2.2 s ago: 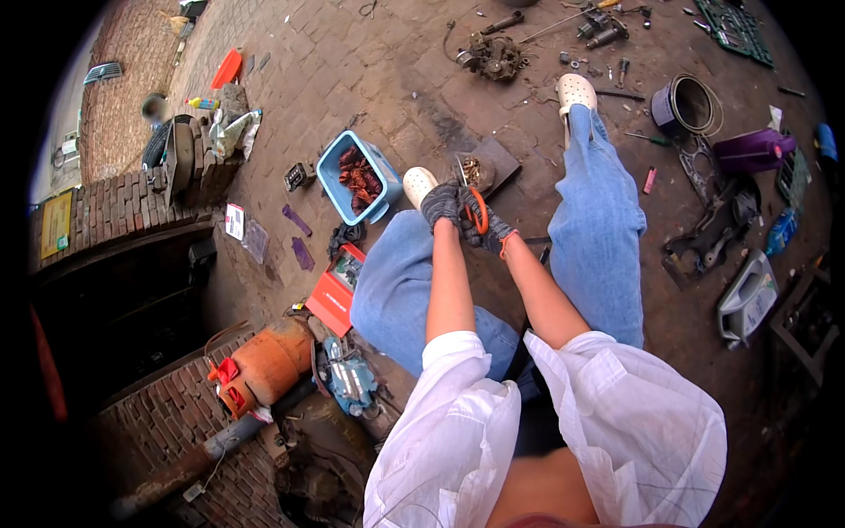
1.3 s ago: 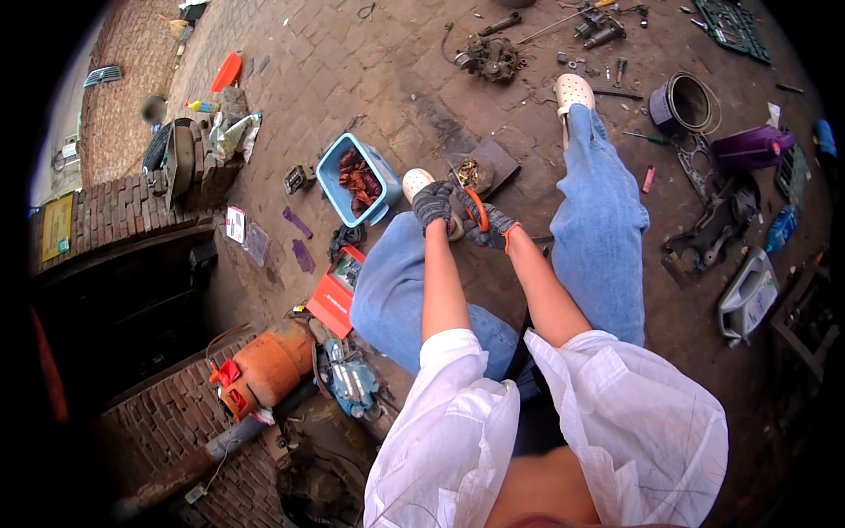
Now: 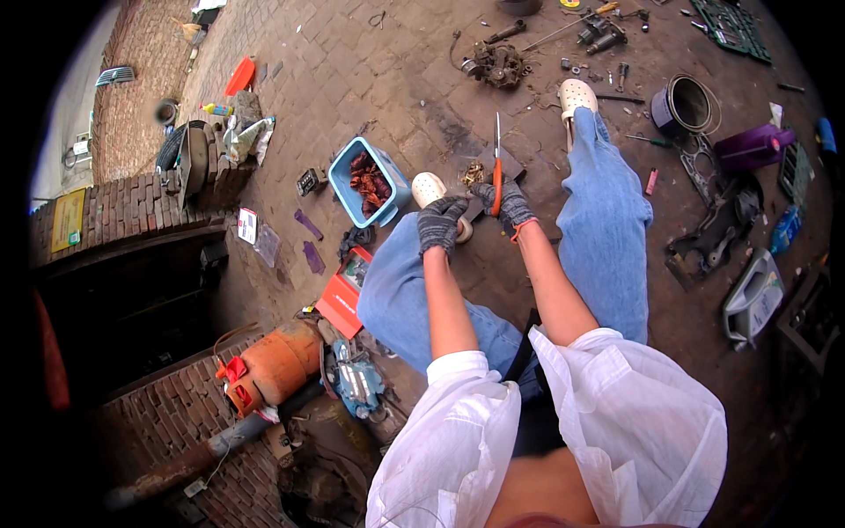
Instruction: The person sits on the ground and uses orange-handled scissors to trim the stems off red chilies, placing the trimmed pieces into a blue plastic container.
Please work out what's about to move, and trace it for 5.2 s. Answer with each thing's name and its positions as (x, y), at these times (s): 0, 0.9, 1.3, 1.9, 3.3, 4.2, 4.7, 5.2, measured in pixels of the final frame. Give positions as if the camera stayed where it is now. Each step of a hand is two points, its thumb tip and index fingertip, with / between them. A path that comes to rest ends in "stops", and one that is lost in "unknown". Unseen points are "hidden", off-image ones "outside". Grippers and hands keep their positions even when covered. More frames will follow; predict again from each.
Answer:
orange-handled scissors: (498, 166) (502, 174) (483, 180) (474, 196) stops
left hand: (463, 205)/(463, 200) (467, 198)/(469, 190) (446, 187)/(449, 182) (449, 187)/(451, 181) (459, 189)/(459, 188) stops
right hand: (476, 187)/(484, 185) (481, 179)/(486, 182) (482, 191)/(484, 194) (483, 204)/(482, 211) (472, 195)/(474, 211) (481, 194)/(479, 211) (478, 192)/(476, 209) (475, 196)/(474, 211)

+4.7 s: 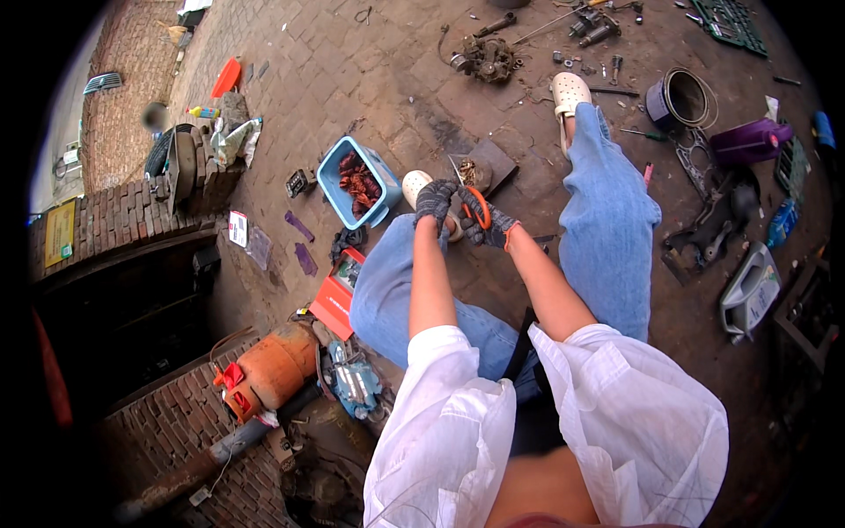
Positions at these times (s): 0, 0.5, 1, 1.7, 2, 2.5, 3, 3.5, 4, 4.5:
orange-handled scissors: (470, 197) (471, 198) (463, 202) (463, 202) (460, 202) (484, 171) (520, 190) (474, 265) (337, 276) (414, 243)
small dark red chili piece: hidden hidden hidden hidden hidden hidden (453, 221) (429, 241) (404, 263) (376, 287)
left hand: (450, 187)/(454, 185) (451, 184)/(451, 183) (440, 185)/(434, 181) (454, 189)/(450, 186) (452, 188)/(448, 186) (446, 189)/(445, 186) (457, 247)/(452, 230) (451, 322)/(442, 305) (351, 336)/(381, 316) (390, 308)/(354, 293)
right hand: (469, 191)/(468, 208) (466, 195)/(466, 211) (459, 209)/(465, 206) (465, 207)/(468, 198) (460, 202)/(466, 208) (464, 190)/(472, 184) (478, 237)/(460, 217) (441, 319)/(424, 277) (341, 311)/(341, 288) (379, 279)/(373, 257)

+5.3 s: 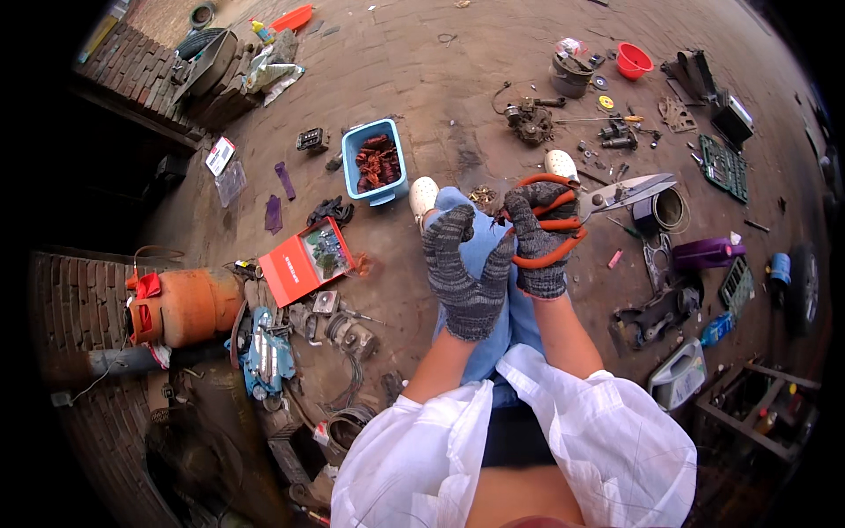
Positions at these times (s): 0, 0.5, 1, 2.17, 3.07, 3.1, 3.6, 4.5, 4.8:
orange-handled scissors: (573, 210) (524, 140) (527, 112) (556, 74) (551, 71) (547, 72) (522, 89) (526, 82) (525, 77)
clear plastic jar of trimmings: (482, 198) (482, 198) (482, 198) (482, 215) (489, 228) (493, 235) (491, 225) (504, 234) (494, 220)
small dark red chili piece: (500, 215) (448, 152) hidden hidden hidden hidden hidden hidden hidden
left hand: (503, 240)/(474, 220) (444, 174)/(439, 164) (372, 147)/(371, 156) (475, 230)/(471, 236) (476, 251)/(473, 244) (475, 261)/(471, 251) (470, 225)/(478, 221) (486, 237)/(477, 231) (483, 224)/(476, 225)
right hand: (511, 217)/(531, 193) (473, 158)/(472, 140) (492, 141)/(490, 124) (520, 97)/(523, 81) (517, 76)/(523, 82) (515, 75)/(522, 83) (502, 112)/(520, 105) (503, 95)/(520, 92) (506, 89)/(523, 84)

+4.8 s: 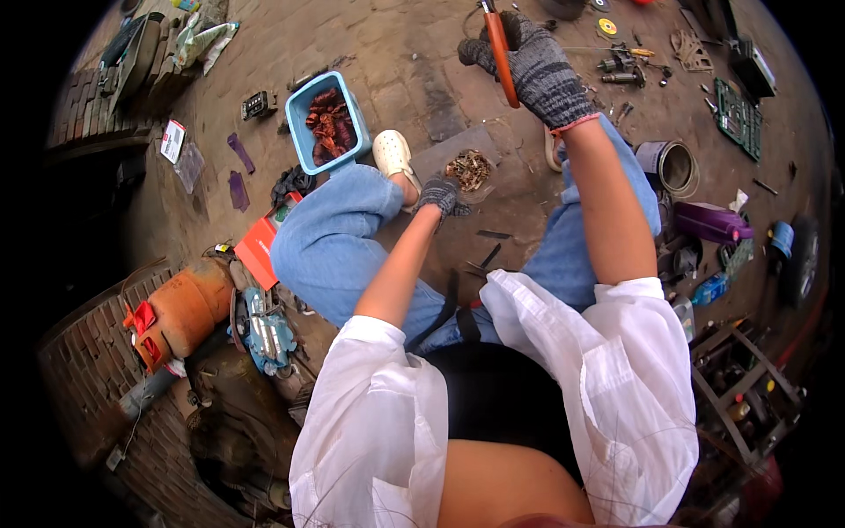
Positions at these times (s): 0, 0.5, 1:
orange-handled scissors: (494, 29) (481, 63) (518, 181)
clear plastic jar of trimmings: (469, 174) (452, 167) (456, 163)
left hand: (455, 184)/(448, 183) (443, 171)/(449, 177) (472, 202)/(462, 192)
right hand: (462, 55)/(492, 35) (487, 79)/(504, 52) (512, 190)/(527, 180)

